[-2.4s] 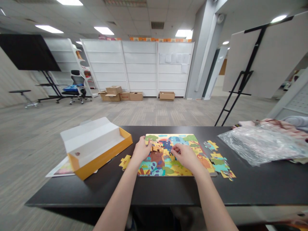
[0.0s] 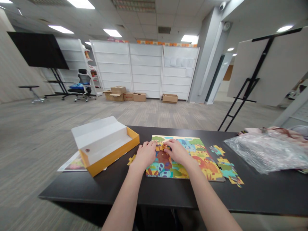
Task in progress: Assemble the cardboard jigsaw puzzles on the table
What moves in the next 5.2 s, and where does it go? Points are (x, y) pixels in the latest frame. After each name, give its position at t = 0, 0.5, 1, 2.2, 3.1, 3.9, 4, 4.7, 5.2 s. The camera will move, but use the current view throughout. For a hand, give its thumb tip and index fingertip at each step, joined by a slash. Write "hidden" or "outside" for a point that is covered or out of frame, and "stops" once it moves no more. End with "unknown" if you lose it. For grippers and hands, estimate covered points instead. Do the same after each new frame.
teal and grey jigsaw piece: (218, 151) (218, 151) (218, 151) (218, 151) (218, 151) (218, 151) (218, 151) (215, 150) (206, 141)
right hand: (166, 150)/(163, 145) (166, 150)/(163, 146) (167, 150)/(163, 146) (166, 151)/(161, 145) (166, 150)/(161, 145) (166, 150)/(162, 147) (172, 147)/(168, 144) (215, 153)/(218, 151) (207, 146)/(209, 143)

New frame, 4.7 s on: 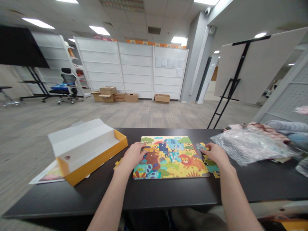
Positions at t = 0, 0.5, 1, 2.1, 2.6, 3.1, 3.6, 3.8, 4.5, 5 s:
teal and grey jigsaw piece: (202, 148) (193, 139) (154, 156) (157, 159) stops
left hand: (146, 150)/(147, 147) (144, 150)/(145, 148) (152, 164)/(157, 148) (153, 162)/(156, 157) (155, 161)/(156, 158) stops
right hand: (202, 150)/(205, 148) (194, 144)/(196, 141) (160, 160)/(157, 154) (164, 161)/(162, 160) stops

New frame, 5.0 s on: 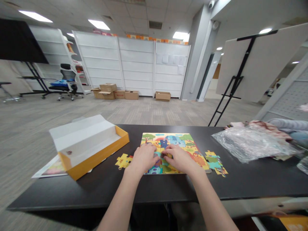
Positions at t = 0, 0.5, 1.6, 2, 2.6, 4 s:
green and teal jigsaw piece: (215, 163) (215, 163) (215, 163) (217, 162) (187, 149) (177, 149)
left hand: (157, 156)/(156, 154) (158, 156)/(158, 152) (158, 153)/(158, 151) (158, 153)/(158, 151) (167, 151)/(167, 148) (143, 147)/(145, 146)
right hand: (165, 156)/(161, 156) (165, 156)/(161, 156) (218, 164)/(213, 154) (217, 164)/(218, 160) (183, 147)/(182, 143) (178, 146)/(178, 143)

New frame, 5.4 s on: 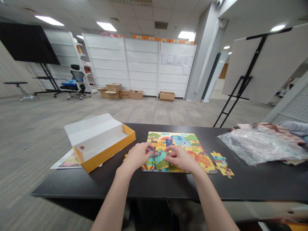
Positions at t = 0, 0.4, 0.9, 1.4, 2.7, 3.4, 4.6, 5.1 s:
left hand: (151, 153)/(153, 151) (152, 159)/(151, 160) (152, 164)/(151, 159) (154, 163)/(152, 159) (153, 159)/(151, 158) (155, 164)/(155, 160) (152, 173)/(153, 157) (154, 169)/(154, 158)
right hand: (164, 159)/(166, 155) (164, 160)/(166, 158) (164, 161)/(166, 159) (165, 162)/(165, 160) (167, 161)/(163, 159) (167, 161)/(160, 160) (167, 161)/(163, 160) (168, 161)/(163, 160)

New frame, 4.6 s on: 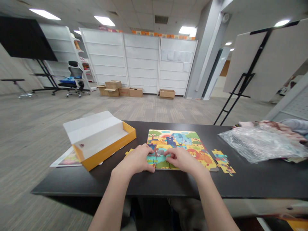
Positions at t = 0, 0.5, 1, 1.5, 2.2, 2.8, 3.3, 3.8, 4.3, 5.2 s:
yellow jigsaw piece with red markings: (228, 169) (228, 169) (228, 169) (228, 169) (225, 165) (223, 153) (182, 137) (171, 139) (172, 141) hidden
left hand: (153, 171)/(154, 155) (155, 167)/(155, 156) (155, 161)/(152, 154) (154, 161)/(149, 154) (155, 144)/(151, 146) (156, 142)/(154, 144) (165, 150)/(165, 148) (168, 152)/(165, 146) (174, 155)/(170, 146) (173, 154)/(170, 145)
right hand: (168, 159)/(164, 158) (169, 159)/(164, 158) (165, 165)/(164, 159) (171, 160)/(169, 156) (223, 169)/(222, 160) (222, 149)/(223, 150) (183, 136)/(183, 133) (174, 136)/(173, 135) (173, 141)/(172, 136) (215, 147)/(220, 146)

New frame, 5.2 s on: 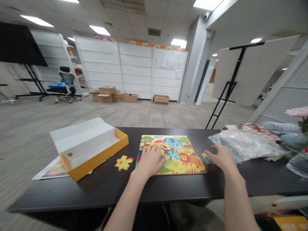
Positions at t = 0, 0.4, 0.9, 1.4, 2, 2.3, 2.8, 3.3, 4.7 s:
yellow and blue jigsaw piece: (207, 157) (208, 157) (200, 145) (160, 146) (162, 146) (164, 146) hidden hidden hidden
yellow jigsaw piece with red corner: (124, 163) (124, 163) (124, 163) (124, 163) (124, 163) (124, 163) (124, 163) (125, 161) (178, 141)
left hand: (165, 159)/(162, 150) (153, 147)/(151, 139) (144, 144)/(144, 141) (160, 151)/(156, 142) (141, 154)/(142, 147) (142, 155)/(141, 149) (141, 154)/(140, 148) (125, 164)/(124, 155) (144, 153)/(145, 156)
right hand: (205, 150)/(210, 149) (205, 158)/(210, 154) (201, 142)/(202, 142) (163, 142)/(166, 142) (168, 143)/(168, 145) (168, 145)/(168, 147) (161, 150)/(159, 152) (160, 154)/(159, 156) (178, 144)/(179, 142)

